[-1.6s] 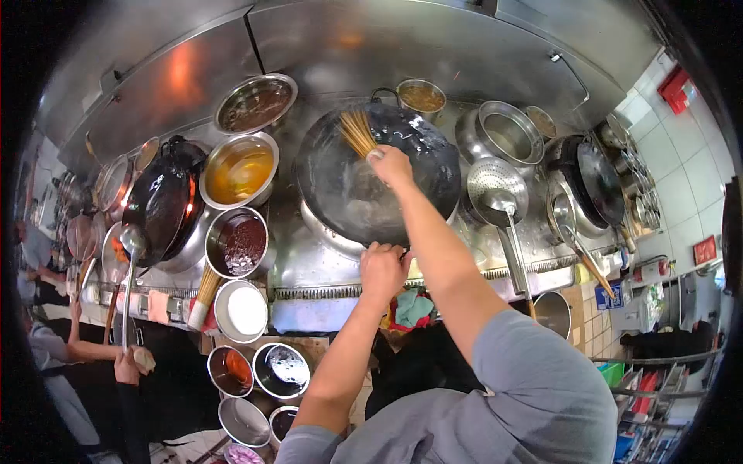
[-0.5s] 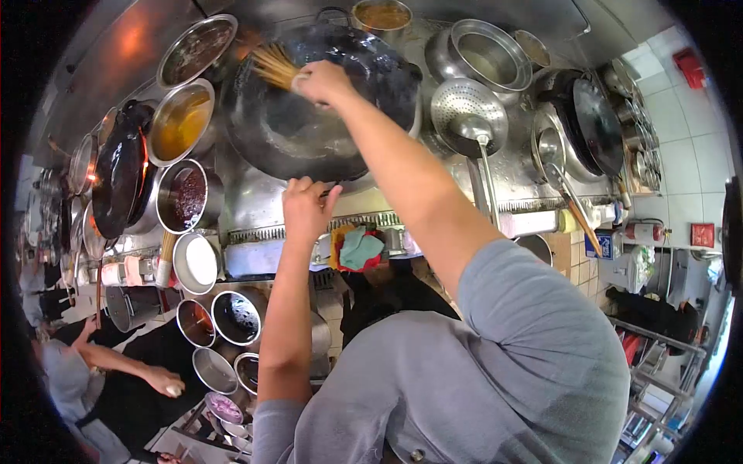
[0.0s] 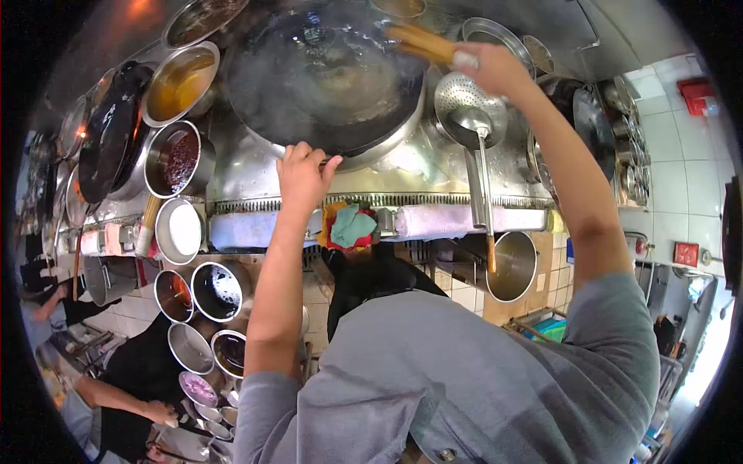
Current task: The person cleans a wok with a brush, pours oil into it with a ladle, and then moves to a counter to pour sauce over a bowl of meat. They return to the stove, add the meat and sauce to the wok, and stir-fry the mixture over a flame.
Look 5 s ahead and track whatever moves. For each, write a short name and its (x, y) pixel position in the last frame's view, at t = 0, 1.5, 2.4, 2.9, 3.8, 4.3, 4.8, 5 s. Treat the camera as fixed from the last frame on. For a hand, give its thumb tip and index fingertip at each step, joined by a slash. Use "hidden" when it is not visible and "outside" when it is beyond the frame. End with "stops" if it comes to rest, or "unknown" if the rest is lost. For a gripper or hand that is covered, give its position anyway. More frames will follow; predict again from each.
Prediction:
bamboo wok brush: (432, 48) (382, 147) (389, 37) (396, 24) (267, 109) (364, 104) (453, 204) (451, 221)
left hand: (337, 154)/(322, 159) (239, 152)/(240, 169) (311, 147)/(318, 157) (320, 150)/(324, 154) (350, 158)/(351, 153) (357, 158)/(357, 153) stops
right hand: (456, 64)/(456, 48) (393, 170)/(387, 133) (425, 66)/(432, 59) (433, 50)/(441, 49) (319, 126)/(309, 101) (400, 115)/(395, 98) (459, 212)/(458, 193) (456, 218)/(461, 200)

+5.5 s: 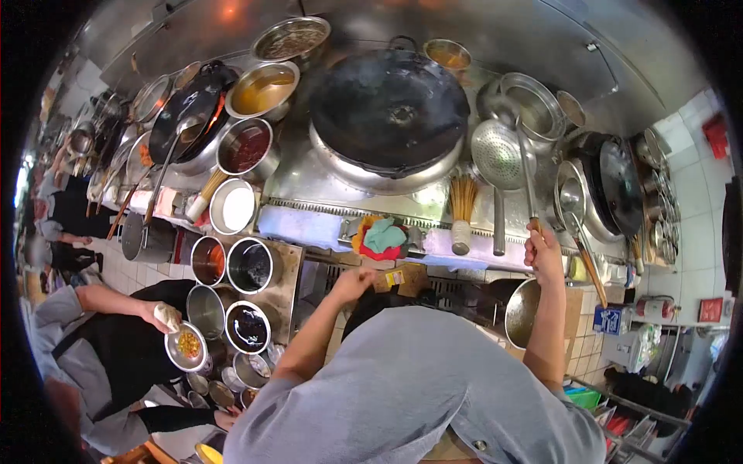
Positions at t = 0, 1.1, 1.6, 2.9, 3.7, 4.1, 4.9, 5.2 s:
long steel ladle with wooden handle: (522, 151) (291, 83) (417, 104) (325, 81) (335, 297) outside outside outside
left hand: (373, 274)/(374, 272) (341, 300)/(340, 296) (377, 285)/(377, 279) (341, 370)/(339, 371) (388, 414)/(382, 409) outside outside outside
right hand: (532, 228)/(528, 225) (307, 100)/(308, 104) (447, 166)/(437, 159) (370, 148)/(366, 131) (482, 315)/(464, 297) (410, 455)/outside outside outside

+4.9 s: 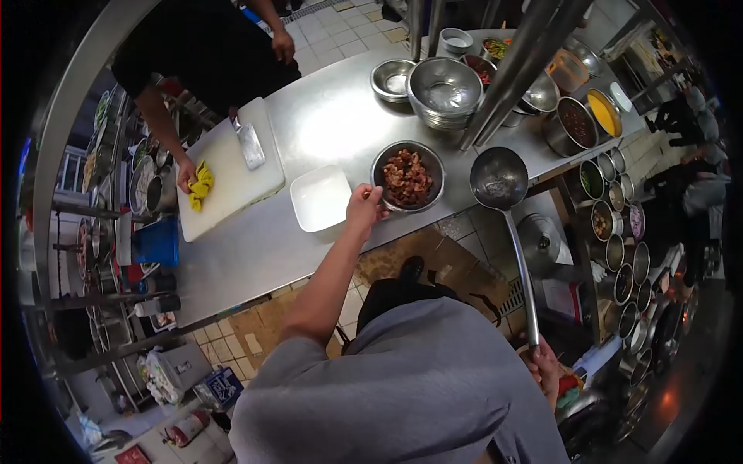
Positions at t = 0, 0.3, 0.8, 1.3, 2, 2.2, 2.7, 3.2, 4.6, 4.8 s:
long steel ladle with wooden handle: (513, 232) (496, 222) (481, 217) (474, 226) (481, 230) (480, 227) (481, 230) (479, 227) (495, 225) (498, 230)
steel bowl of meat: (407, 176) (409, 177) (421, 181) (420, 182) (427, 180) (427, 180) (425, 179) (422, 182) (413, 173) (410, 171)
left hand: (379, 185)/(377, 191) (382, 187)/(379, 194) (398, 189)/(398, 194) (396, 192)/(395, 195) (403, 191)/(402, 195) (403, 193)/(400, 197) (400, 191)/(398, 195) (400, 194)/(398, 200) (391, 192)/(385, 196) (388, 189)/(383, 194)
right hand: (538, 351)/(527, 332) (528, 351)/(516, 330) (521, 351)/(512, 328) (509, 343)/(505, 325) (502, 346)/(499, 333) (501, 346)/(500, 333) (502, 350)/(501, 329) (502, 350)/(505, 324) (523, 361)/(517, 335) (521, 362)/(517, 339)

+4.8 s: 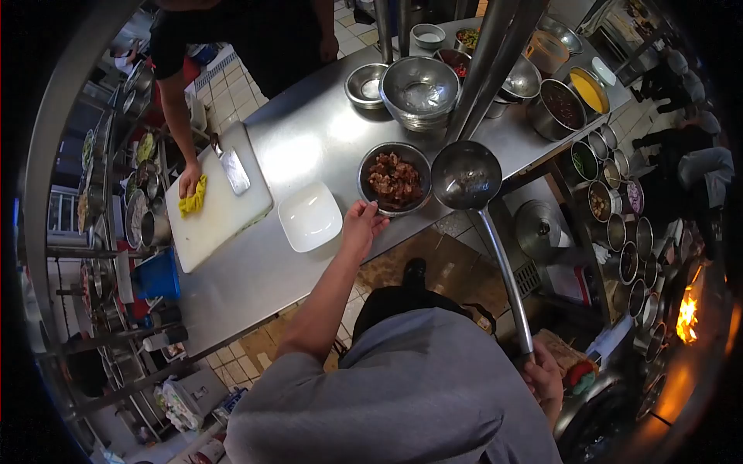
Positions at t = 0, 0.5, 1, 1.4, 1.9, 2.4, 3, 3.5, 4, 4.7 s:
long steel ladle with wooden handle: (491, 230) (501, 228) (520, 242) (551, 267) (559, 263) (553, 256) (563, 289) (560, 265) (324, 132) (320, 130)
orange-rimmed plastic sauce pitcher: (546, 53) (546, 53) (546, 53) (546, 53) (544, 54) (571, 40) (585, 149) (331, 104) (310, 131) (302, 129)
left hand: (375, 200)/(370, 205) (374, 199)/(372, 203) (359, 184)/(358, 186) (575, 101)/(574, 106) (537, 49)/(534, 50) (560, 33)/(555, 30) (556, 107)/(561, 109) (286, 105)/(288, 99) (291, 133)/(297, 136) (287, 128)/(286, 135)
right hand: (527, 363)/(521, 338) (539, 367)/(528, 341) (549, 361)/(537, 340) (548, 358)/(539, 344) (557, 328)/(553, 319) (557, 314)/(553, 306) (557, 362)/(555, 352) (576, 402)/(569, 375) (420, 254)/(415, 214) (397, 246)/(404, 211)

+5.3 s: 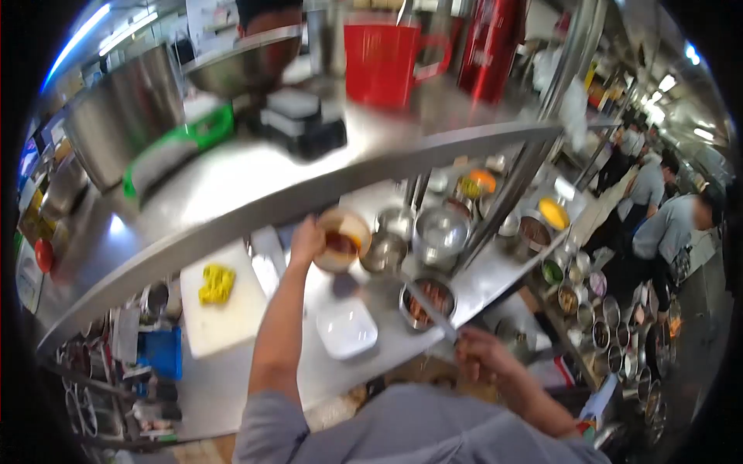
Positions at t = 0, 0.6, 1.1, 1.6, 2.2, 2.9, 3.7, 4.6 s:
long steel ladle with wooden handle: (412, 288) (403, 300) (404, 302) (404, 301) (410, 294) (417, 246) (420, 266) (415, 306)
orange-rimmed plastic sauce pitcher: (340, 240) (344, 251) (345, 250) (343, 245) (327, 242) (355, 239) (344, 237) (348, 241)
left hand: (320, 222)/(315, 219) (331, 229)/(328, 225) (330, 225)/(328, 224) (325, 224)/(324, 222) (306, 226)/(306, 227) (336, 226)/(335, 224) (324, 225)/(326, 222) (329, 221)/(328, 215)
right hand: (464, 347)/(455, 331) (446, 338)/(446, 337) (438, 333)/(442, 334) (440, 333)/(443, 334) (454, 325)/(456, 327) (463, 310)/(454, 290) (458, 329)/(447, 317) (454, 339)/(453, 338)

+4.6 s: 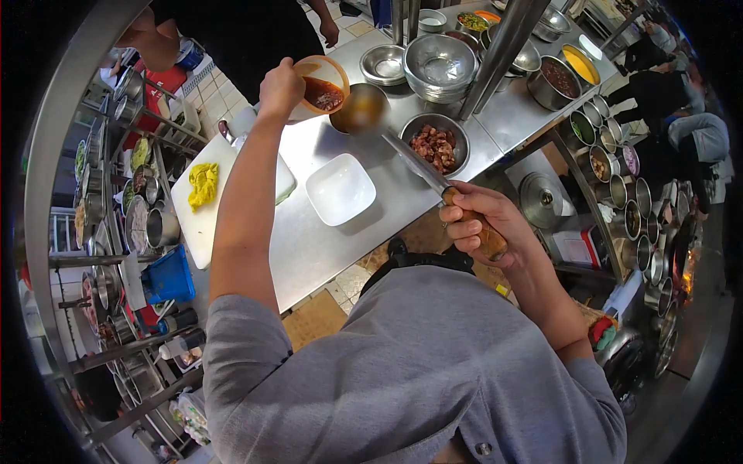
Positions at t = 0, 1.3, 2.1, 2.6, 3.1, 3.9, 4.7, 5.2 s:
long steel ladle with wooden handle: (399, 146) (397, 141) (396, 141) (412, 137) (470, 150) (650, 348) (627, 401) (638, 390)
steel bowl of meat: (433, 146) (433, 146) (433, 146) (433, 146) (433, 146) (553, 219) (647, 302) (653, 369)
orange-rimmed plastic sauce pitcher: (317, 88) (322, 77) (320, 72) (310, 89) (319, 96) hidden hidden hidden
left hand: (292, 72)/(291, 67) (296, 57)/(297, 51) (294, 53)/(295, 47) (284, 80)/(287, 81) (386, 143)/(382, 145) (535, 212)/(534, 210) (647, 281)/(646, 278) (653, 362)/(652, 358)
right hand: (460, 194)/(459, 192) (461, 186)/(461, 186) (462, 185)/(461, 186) (480, 194)/(475, 188) (557, 248)/(526, 225) (623, 395)/(624, 369) (611, 396)/(611, 402) (625, 395)/(623, 393)

